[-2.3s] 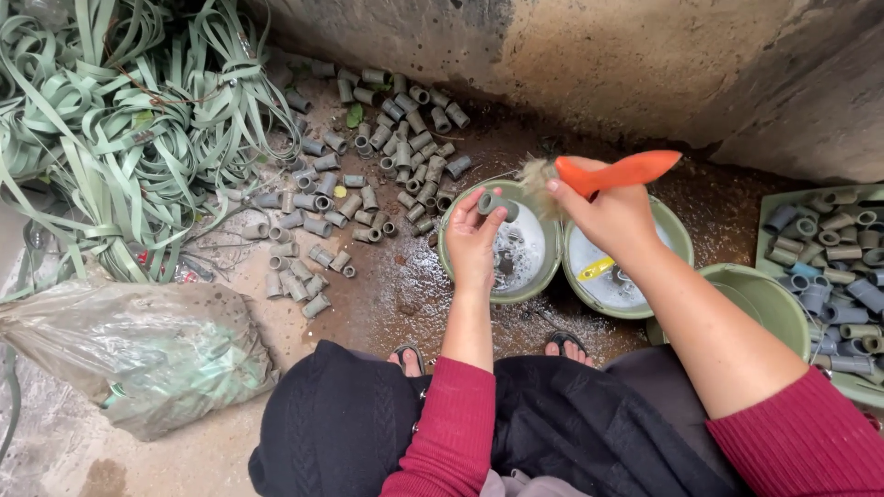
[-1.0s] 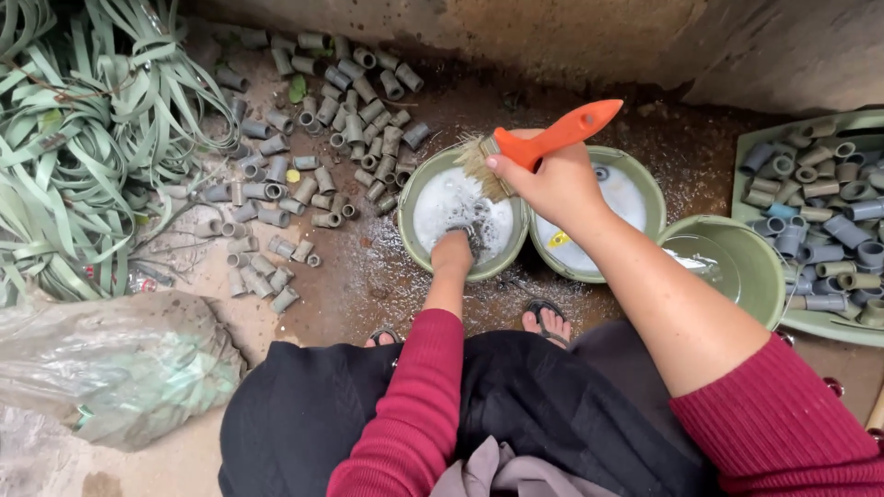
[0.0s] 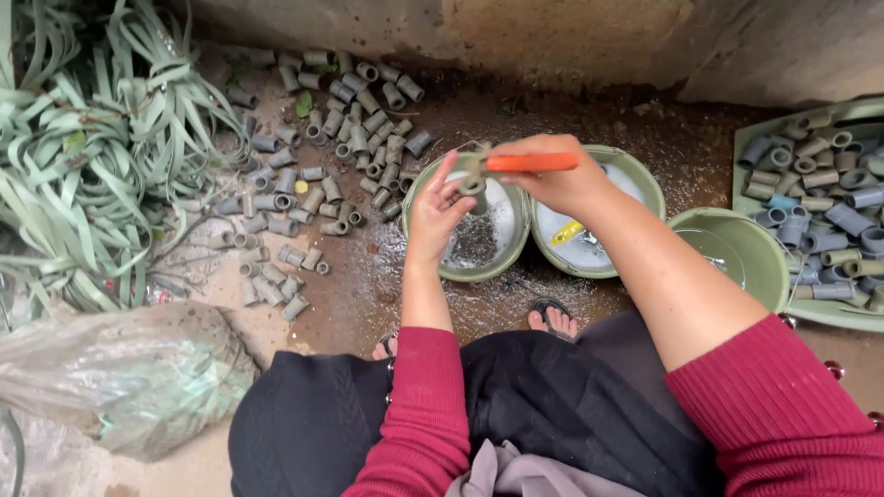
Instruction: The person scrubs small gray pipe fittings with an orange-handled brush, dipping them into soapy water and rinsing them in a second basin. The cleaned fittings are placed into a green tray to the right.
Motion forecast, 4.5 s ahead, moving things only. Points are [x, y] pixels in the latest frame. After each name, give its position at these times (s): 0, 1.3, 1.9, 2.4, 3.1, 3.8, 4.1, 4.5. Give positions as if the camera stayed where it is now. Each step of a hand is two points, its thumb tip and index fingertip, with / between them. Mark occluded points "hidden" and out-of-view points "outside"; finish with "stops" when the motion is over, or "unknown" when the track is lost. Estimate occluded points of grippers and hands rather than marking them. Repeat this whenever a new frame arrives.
orange-handled brush: [514, 163] [530, 149] [514, 155] [516, 139] [519, 159] [469, 240] [482, 212] [477, 115]
small gray pipe fitting: hidden hidden hidden [465, 184] [411, 173] [403, 215] [412, 215] [451, 179]
left hand: [480, 209]/[450, 160] [470, 248]/[465, 246] [497, 253]/[482, 238] [458, 181]/[461, 159] [404, 171]/[391, 169] [400, 212]/[382, 215] [407, 213]/[392, 211] [447, 193]/[426, 174]
right hand: [502, 187]/[492, 162] [488, 166]/[490, 142] [480, 171]/[481, 148] [495, 144]/[491, 117] [506, 183]/[517, 170] [460, 240]/[459, 230] [480, 199]/[492, 209] [463, 105]/[465, 111]

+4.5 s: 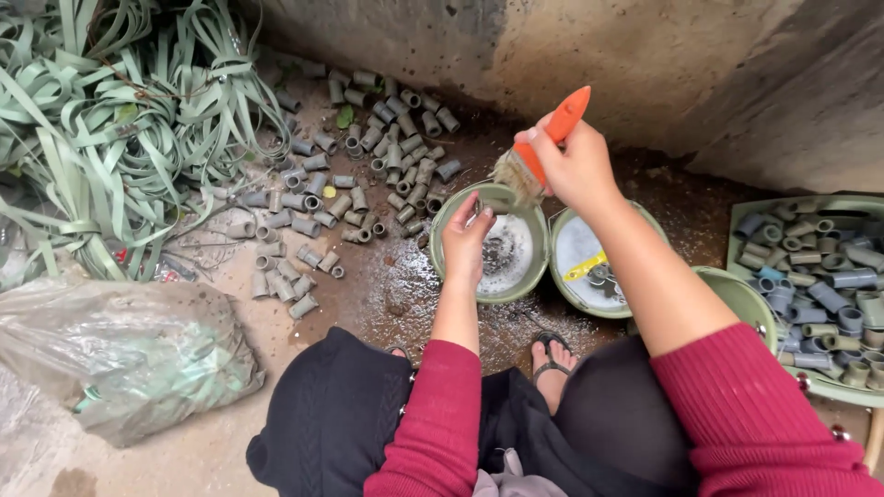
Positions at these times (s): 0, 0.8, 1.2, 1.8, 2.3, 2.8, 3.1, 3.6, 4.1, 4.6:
orange-handled brush: [541, 145] [558, 157] [563, 152] [523, 181] [543, 197] [542, 191] [535, 200] stops
small gray pipe fitting: [495, 200] [513, 212] [515, 208] [491, 205] [487, 205] [506, 205] [488, 212] [498, 209] [490, 208] [491, 214]
left hand: [490, 212]/[471, 193] [509, 216]/[496, 189] [507, 201]/[500, 181] [477, 193]/[493, 182] [469, 191]/[494, 183] [492, 192]/[511, 197] [481, 191]/[492, 186] [487, 201]/[499, 192] [490, 196]/[484, 181] [484, 202]/[488, 192]
right hand: [531, 135]/[530, 141] [563, 140]/[554, 148] [567, 139]/[561, 144] [498, 195]/[510, 170] [527, 205]/[513, 188] [515, 196]/[516, 177] [510, 210]/[520, 189] [512, 200]/[523, 179] [508, 205]/[519, 183] [499, 205]/[515, 182]

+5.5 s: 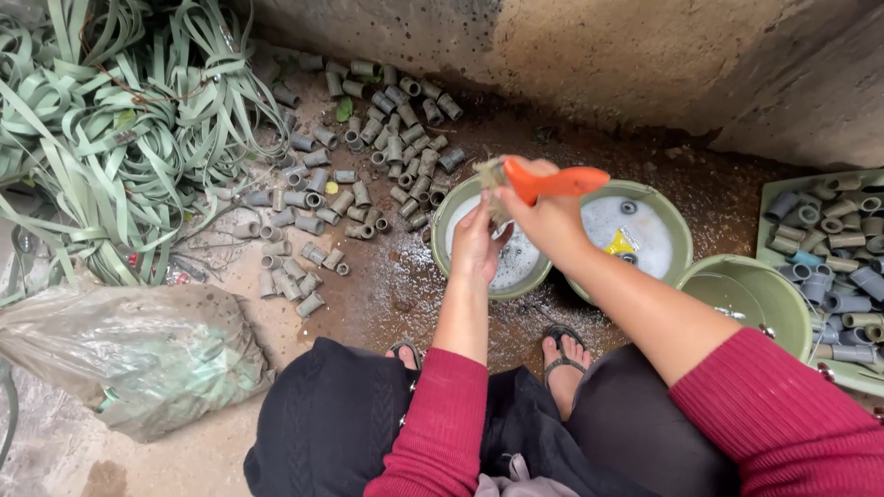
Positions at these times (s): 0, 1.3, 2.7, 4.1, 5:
orange-handled brush: [536, 182] [561, 218] [538, 211] [546, 178] [562, 162]
small gray pipe fitting: [495, 210] [504, 207] [490, 207] [483, 180] [464, 141]
left hand: [484, 193]/[500, 195] [507, 217]/[507, 191] [473, 190]/[487, 169] [471, 175]/[483, 176] [454, 129]/[454, 122]
right hand: [501, 193]/[507, 160] [530, 220]/[518, 215] [506, 217]/[502, 195] [524, 186]/[512, 165] [497, 161]/[504, 138]

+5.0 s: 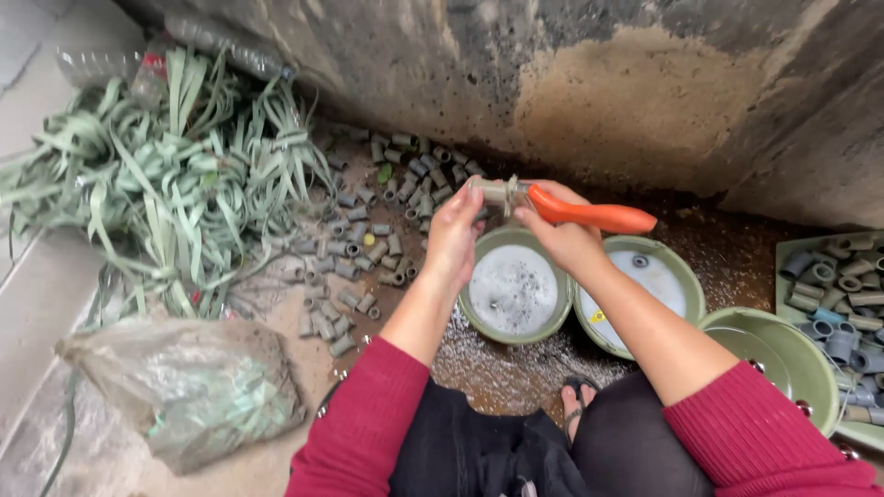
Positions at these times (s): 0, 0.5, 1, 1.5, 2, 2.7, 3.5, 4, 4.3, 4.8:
orange-handled brush: [569, 210] [556, 230] [563, 199] [510, 218] [605, 174] [536, 217] [538, 270] [577, 203] [542, 235] [561, 218]
small gray pipe fitting: [488, 192] [485, 200] [491, 193] [470, 194] [483, 192] [471, 188] [487, 238] [495, 254] [511, 251] [536, 248]
left hand: [480, 182]/[480, 177] [478, 195]/[481, 188] [493, 197]/[480, 178] [476, 189]/[476, 190] [466, 187]/[485, 176] [464, 177]/[484, 174] [483, 254]/[495, 231] [500, 269]/[494, 250] [488, 306]/[485, 305] [545, 256]/[543, 244]
right hand: [514, 208]/[520, 190] [509, 228]/[511, 202] [526, 194]/[528, 201] [485, 208]/[491, 178] [555, 168]/[569, 158] [514, 225]/[509, 204] [507, 248]/[496, 236] [562, 225]/[580, 221] [545, 255]/[556, 251] [559, 236]/[572, 237]

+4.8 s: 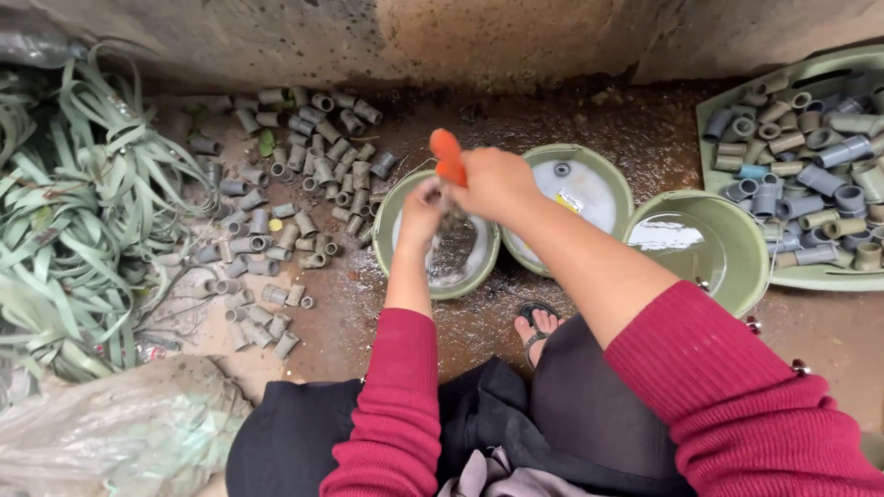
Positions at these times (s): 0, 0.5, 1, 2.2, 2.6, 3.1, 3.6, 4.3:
orange-handled brush: [449, 166] [456, 172] [449, 158] [465, 126] [460, 127] [485, 111] [480, 135] [463, 151]
small gray pipe fitting: [445, 197] [389, 179] [392, 193] [483, 239] hidden hidden hidden hidden
left hand: [456, 203]/[451, 190] [411, 192]/[389, 169] [412, 207]/[394, 182] [498, 244]/[492, 230] [445, 243]/[453, 219] [434, 256]/[426, 256] [451, 260]/[450, 258] [450, 246]/[451, 246]
right hand: [451, 188]/[468, 183] [441, 182]/[429, 159] [427, 174]/[435, 153] [427, 140]/[444, 133] [414, 140]/[458, 157] [436, 128]/[475, 149] [434, 157]/[448, 144] [430, 175]/[430, 156]

